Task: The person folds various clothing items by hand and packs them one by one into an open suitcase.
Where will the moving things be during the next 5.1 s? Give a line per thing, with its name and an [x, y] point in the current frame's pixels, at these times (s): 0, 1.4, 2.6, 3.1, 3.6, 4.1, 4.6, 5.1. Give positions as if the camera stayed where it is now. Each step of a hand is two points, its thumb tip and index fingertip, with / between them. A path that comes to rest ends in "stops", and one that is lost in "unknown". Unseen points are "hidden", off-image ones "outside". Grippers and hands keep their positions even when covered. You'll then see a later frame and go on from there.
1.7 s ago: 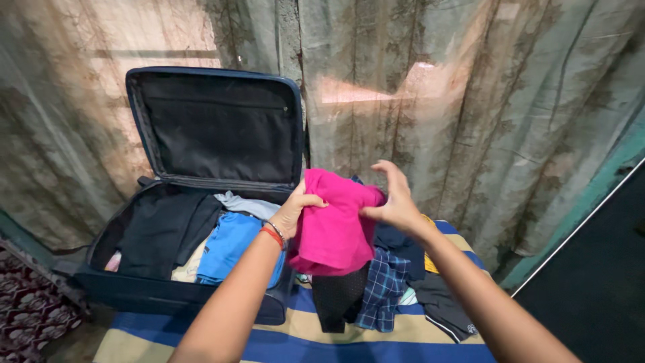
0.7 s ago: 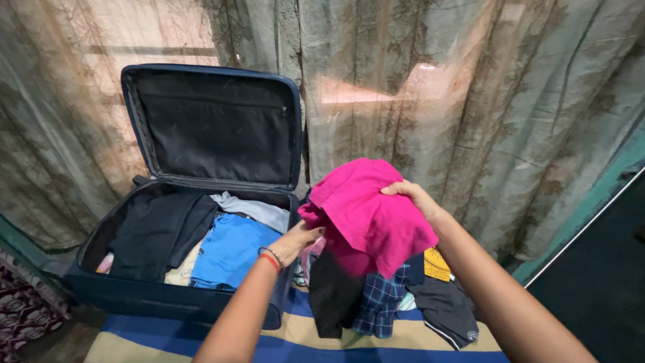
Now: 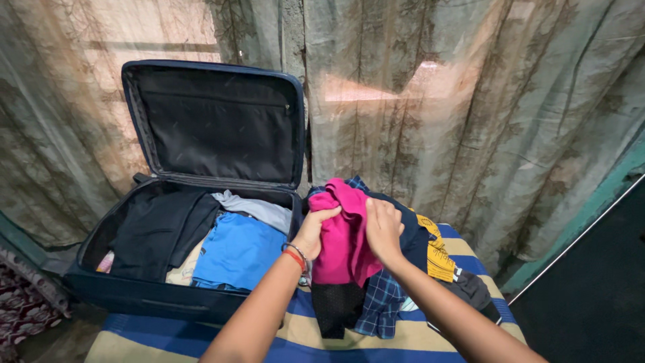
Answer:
magenta garment: [345, 235] [344, 230] [382, 254] [359, 243] [354, 211] [322, 198] [261, 196] [243, 205]
left hand: [338, 209]/[345, 203] [340, 202]/[346, 200] [341, 201]/[330, 206] [335, 201]/[341, 202] [331, 183]/[343, 186] [283, 172]/[297, 172] [234, 181]/[238, 179] [224, 188]/[208, 172]
right hand: [367, 206]/[369, 202] [332, 248]/[335, 209] [371, 222]/[368, 217] [345, 235]/[334, 220] [382, 225]/[360, 234] [365, 199]/[358, 195] [296, 194]/[296, 184] [275, 214]/[286, 200]

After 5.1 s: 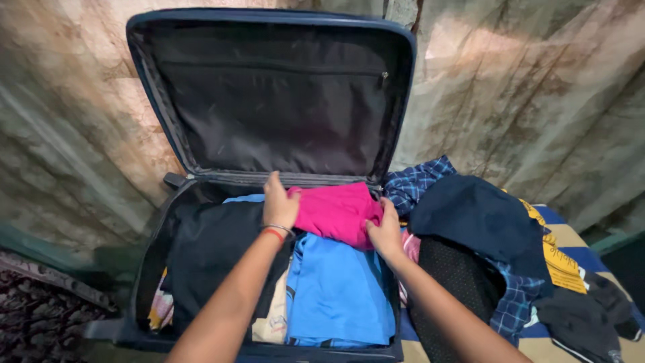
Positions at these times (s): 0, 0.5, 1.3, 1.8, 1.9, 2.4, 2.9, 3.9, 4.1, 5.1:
magenta garment: [336, 213] [331, 211] [336, 215] [346, 220] stops
black dotted vest: [456, 282] [456, 282] [456, 282] [456, 282] [460, 303] [458, 300] [463, 270] [593, 271] [563, 287] [546, 268]
left hand: [298, 188]/[276, 168] [334, 223]/[322, 191] [341, 222]/[331, 202] [445, 255]/[432, 237] [455, 260]/[441, 239] [434, 273]/[427, 268] [432, 201]/[433, 202] [528, 202]/[516, 238] [532, 193]/[536, 214] [514, 233]/[510, 223]
right hand: [368, 217]/[380, 197] [339, 221]/[347, 198] [355, 238]/[360, 217] [461, 281]/[471, 262] [471, 284]/[482, 259] [498, 280]/[502, 258] [515, 244]/[503, 237] [592, 226]/[587, 214] [565, 281]/[571, 261] [609, 210]/[605, 208]

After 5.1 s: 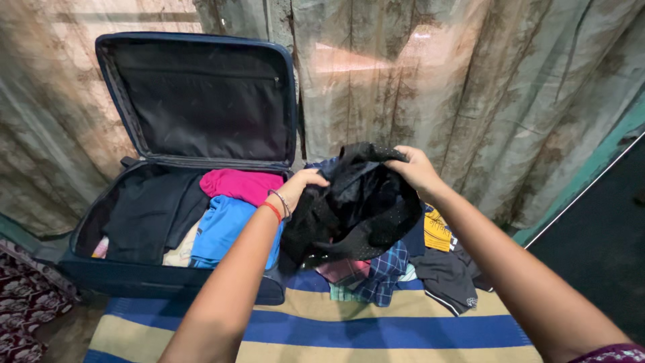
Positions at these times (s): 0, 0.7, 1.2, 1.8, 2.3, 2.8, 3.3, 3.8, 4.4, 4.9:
black dotted vest: [353, 207] [356, 215] [333, 200] [348, 191] [360, 177] [353, 202] [359, 189] [354, 201] [359, 203] [346, 201]
left hand: [324, 178]/[331, 176] [320, 161]/[328, 154] [284, 144]/[290, 144] [277, 140]/[302, 145] [314, 154]/[304, 123] [304, 144]/[292, 133] [305, 144]/[313, 151] [323, 136]/[329, 142] [348, 139]/[351, 141] [341, 146]/[344, 139]
right hand: [386, 164]/[384, 162] [369, 171]/[371, 169] [387, 188]/[379, 183] [400, 133]/[393, 132] [413, 137]/[394, 143] [399, 158]/[394, 153] [402, 154]/[396, 161] [383, 147]/[384, 147] [353, 157]/[349, 147] [364, 164]/[367, 127]

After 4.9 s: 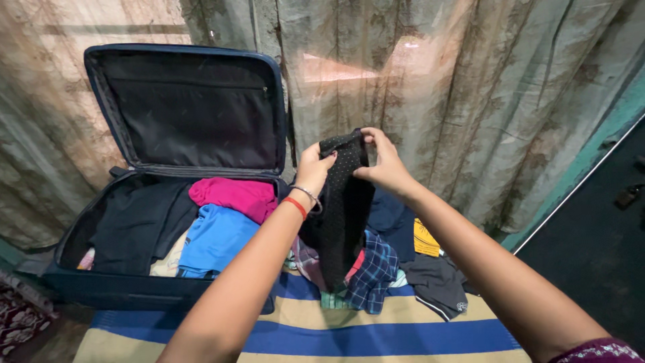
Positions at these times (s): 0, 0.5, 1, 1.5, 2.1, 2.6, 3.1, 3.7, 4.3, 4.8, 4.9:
black dotted vest: [341, 207] [357, 199] [343, 236] [351, 232] [359, 237] [355, 232] [344, 227] [350, 218] [356, 206] [341, 205] [335, 205]
left hand: [336, 153]/[338, 146] [346, 189]/[345, 176] [337, 185]/[331, 193] [340, 173]/[342, 183] [335, 209]/[336, 209] [342, 198]/[339, 203] [332, 195]/[334, 195] [330, 202]/[344, 185] [338, 187]/[322, 172] [325, 174]/[321, 164] [319, 175]/[310, 162]
right hand: [358, 170]/[361, 134] [364, 146]/[362, 139] [353, 181]/[366, 175] [355, 204]/[350, 191] [364, 213]/[365, 200] [343, 204]/[344, 194] [339, 199]/[338, 178] [378, 185]/[366, 192] [372, 186]/[370, 178] [357, 196]/[354, 182] [352, 199]/[347, 188]

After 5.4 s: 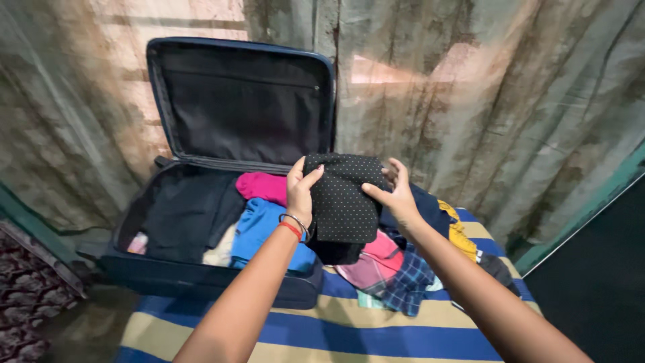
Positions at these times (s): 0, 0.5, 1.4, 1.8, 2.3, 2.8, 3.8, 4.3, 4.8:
black dotted vest: [344, 204] [253, 192] [216, 225] [213, 232] [215, 229] [217, 229] [230, 232] [222, 233] [222, 233]
pink plaid shirt: [373, 264] [373, 264] [373, 264] [373, 264] [373, 264] [373, 264] [373, 264] [358, 254] [355, 257]
left hand: [323, 168]/[325, 163] [224, 153]/[225, 148] [207, 217]/[185, 185] [200, 265]/[217, 206] [203, 264]/[216, 206] [223, 237]/[216, 202] [249, 218]/[232, 196] [362, 241]/[359, 222] [368, 267]/[365, 243]
right hand: [366, 187]/[384, 166] [273, 178]/[274, 172] [224, 240]/[253, 201] [209, 267]/[221, 209] [209, 270]/[221, 212] [211, 240]/[233, 204] [262, 250]/[264, 225] [367, 262]/[369, 250] [386, 261]/[385, 260]

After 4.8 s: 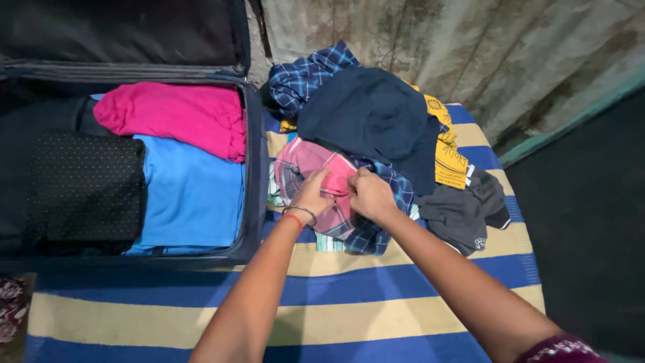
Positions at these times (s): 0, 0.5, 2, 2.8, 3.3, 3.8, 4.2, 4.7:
pink plaid shirt: [317, 185] [331, 174] [341, 169] [320, 241] [366, 191] [352, 151] [351, 153] [362, 180]
left hand: [334, 200]/[329, 168] [327, 165]/[328, 150] [308, 134]/[314, 124] [309, 78]/[318, 79] [339, 176]/[326, 115] [243, 5]/outside [249, 8]/outside [315, 100]/[279, 105]
right hand: [355, 193]/[354, 191] [354, 165]/[355, 163] [371, 41]/[345, 48] [300, 144]/[312, 102] outside outside [492, 13]/outside [453, 95]/[454, 88]

